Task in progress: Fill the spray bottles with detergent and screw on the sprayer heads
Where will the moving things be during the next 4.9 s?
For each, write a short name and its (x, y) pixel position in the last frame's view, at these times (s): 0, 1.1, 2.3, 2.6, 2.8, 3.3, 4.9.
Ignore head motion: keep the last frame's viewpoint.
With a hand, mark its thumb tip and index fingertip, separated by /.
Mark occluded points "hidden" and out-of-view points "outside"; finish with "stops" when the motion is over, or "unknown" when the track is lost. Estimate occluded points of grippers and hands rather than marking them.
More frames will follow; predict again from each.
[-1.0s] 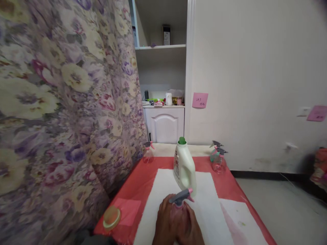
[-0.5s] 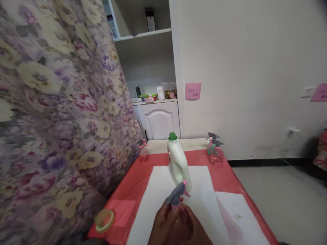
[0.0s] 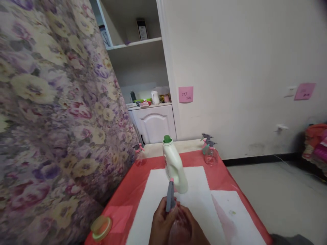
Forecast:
clear pink spray bottle: (179, 228) (179, 222) (177, 216) (177, 214) (177, 217) (178, 220) (177, 221)
gray and pink sprayer head with tube: (171, 195) (168, 196) (156, 189) (157, 189) (158, 187) (159, 186) (163, 187)
left hand: (176, 207)/(176, 200) (176, 206)/(174, 199) (160, 196)/(160, 189) (161, 192)/(160, 187) (163, 193)/(164, 187) (165, 193)/(166, 186) (166, 197)/(169, 189)
right hand: (174, 244)/(175, 205) (176, 231)/(176, 206) unknown

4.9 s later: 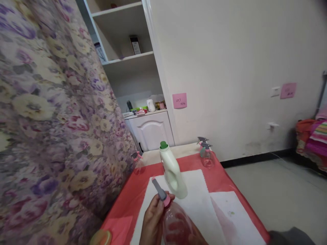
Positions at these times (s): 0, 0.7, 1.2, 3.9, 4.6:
clear pink spray bottle: (177, 226) (176, 229) (178, 225) (164, 218) (164, 214)
gray and pink sprayer head with tube: (160, 192) (143, 192) (107, 185) (142, 202) (142, 202)
pale green detergent jug: (173, 171) (173, 171) (173, 171) hidden (184, 214)
left hand: (164, 201)/(167, 193) (148, 199)/(150, 190) (116, 189)/(116, 180) (164, 229)/(158, 205) (162, 222)/(159, 201)
right hand: (185, 243)/(176, 218) outside/(181, 213) (184, 241)/(184, 213) unknown

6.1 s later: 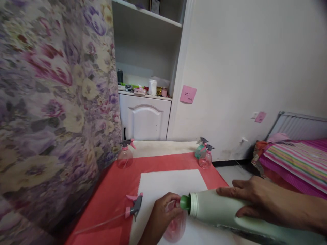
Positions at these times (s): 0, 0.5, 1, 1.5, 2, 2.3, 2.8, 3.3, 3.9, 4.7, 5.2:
pale green detergent jug: (240, 216) (242, 216) (244, 215) (244, 213) stops
right hand: (239, 213)/(218, 194) (238, 211)/(217, 193) (238, 211)/(217, 192) (236, 208)/(218, 195) (236, 207)/(218, 195) stops

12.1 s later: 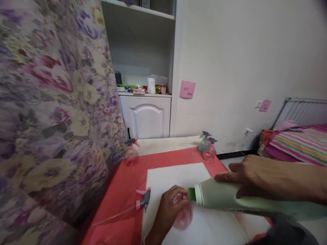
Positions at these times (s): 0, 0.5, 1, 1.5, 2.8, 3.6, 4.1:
pale green detergent jug: (248, 198) (248, 198) (249, 198) (249, 198) (253, 193) (255, 203) (236, 185)
left hand: (189, 201)/(191, 197) (189, 201)/(191, 197) (189, 201)/(191, 197) (190, 201)/(191, 196) (189, 197)/(189, 193) (187, 196)/(188, 192) (186, 195)/(186, 189)
right hand: (240, 192)/(220, 184) (241, 194)/(220, 185) (241, 194)/(219, 185) (238, 193)/(218, 183) (238, 192)/(217, 177) (242, 198)/(220, 179) (240, 170)/(230, 152)

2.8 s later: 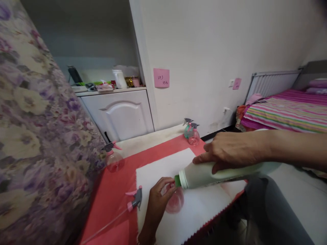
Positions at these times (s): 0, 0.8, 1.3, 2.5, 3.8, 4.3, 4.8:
clear pink spray bottle: (174, 199) (173, 199) (174, 198) (172, 199) (186, 201) stops
pale green detergent jug: (227, 167) (230, 175) (215, 164) (162, 152) stops
left hand: (175, 187)/(176, 183) (174, 187)/(174, 182) (173, 186)/(174, 180) (172, 206)/(165, 184) (163, 231)/(155, 214) (166, 235)/(158, 217) outside/(158, 225)
right hand: (213, 171)/(194, 163) (217, 176)/(198, 164) (215, 150)/(206, 135) (181, 198)/(177, 174) (194, 215)/(188, 184) (197, 217)/(192, 184) (216, 221)/(203, 204)

